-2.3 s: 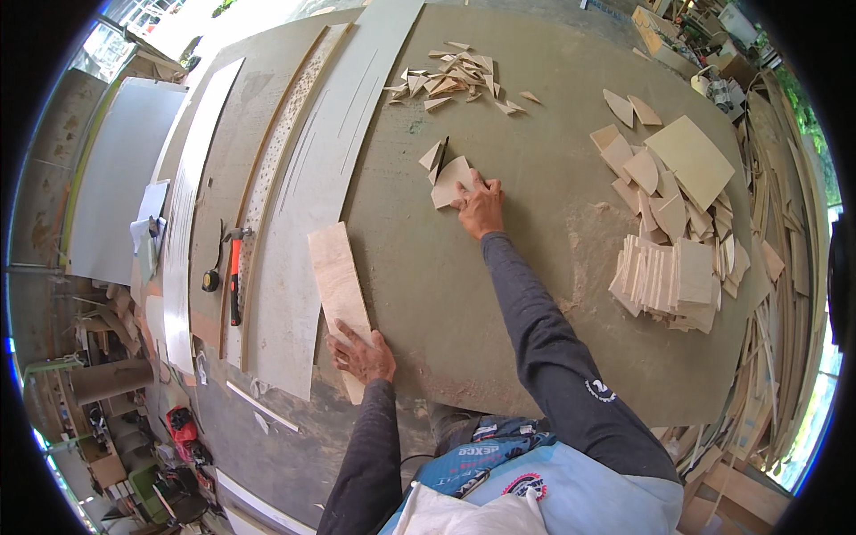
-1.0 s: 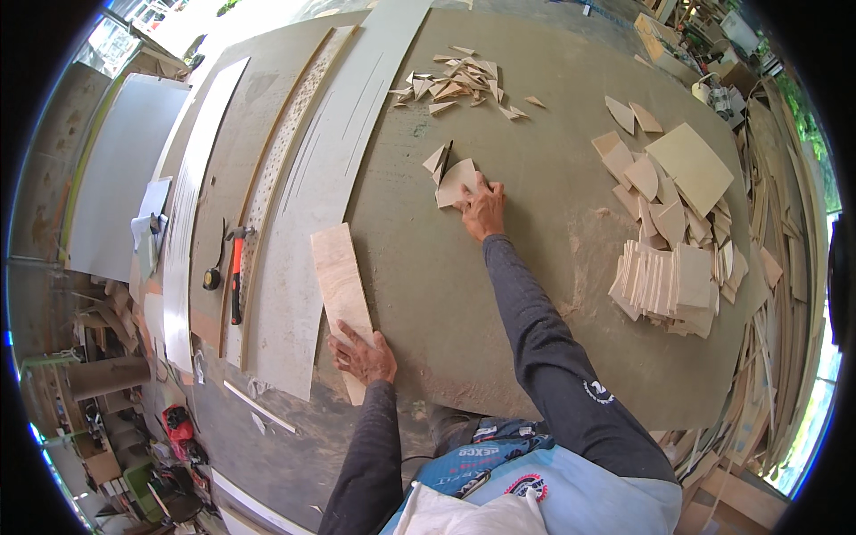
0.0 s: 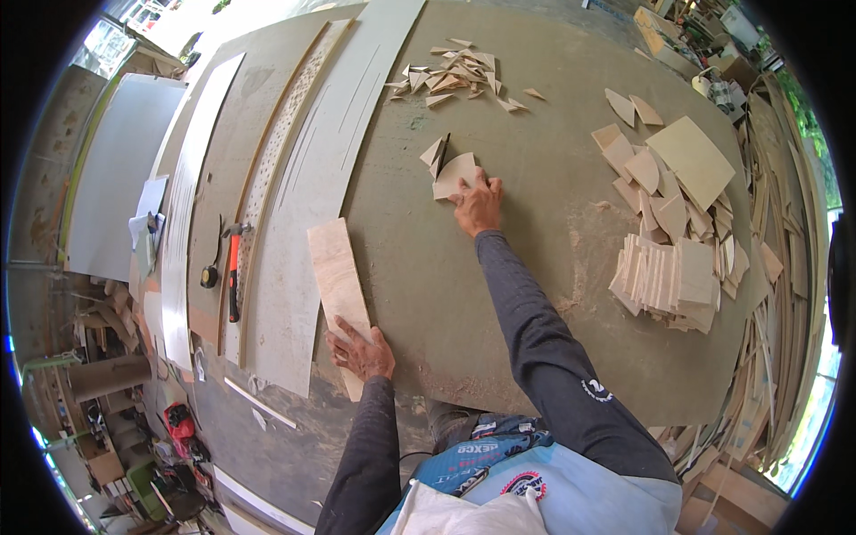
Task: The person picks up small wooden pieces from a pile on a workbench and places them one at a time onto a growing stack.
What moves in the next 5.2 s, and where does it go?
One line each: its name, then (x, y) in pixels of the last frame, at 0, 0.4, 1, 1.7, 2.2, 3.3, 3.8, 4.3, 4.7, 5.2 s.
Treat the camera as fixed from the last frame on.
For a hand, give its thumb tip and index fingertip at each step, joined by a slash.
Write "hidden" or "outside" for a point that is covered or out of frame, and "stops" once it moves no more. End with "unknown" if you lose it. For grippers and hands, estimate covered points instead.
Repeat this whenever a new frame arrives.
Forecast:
small fan-shaped plywood piece: (455, 177) (456, 176) (456, 176) (458, 175) (458, 173) (461, 171) (462, 171) (465, 169) (481, 165) (509, 183)
long rectangular plywood board: (340, 300) (341, 298) (339, 298) (338, 299) (338, 299) hidden (338, 299) (338, 299) (340, 300) (381, 272)
right hand: (453, 199)/(458, 184) (456, 198)/(459, 184) (453, 199)/(456, 184) (454, 196)/(461, 181) (455, 198)/(460, 182) (452, 192)/(465, 181) (453, 191)/(464, 180) (455, 188)/(464, 177) (467, 180)/(479, 175) (519, 226)/(525, 217)

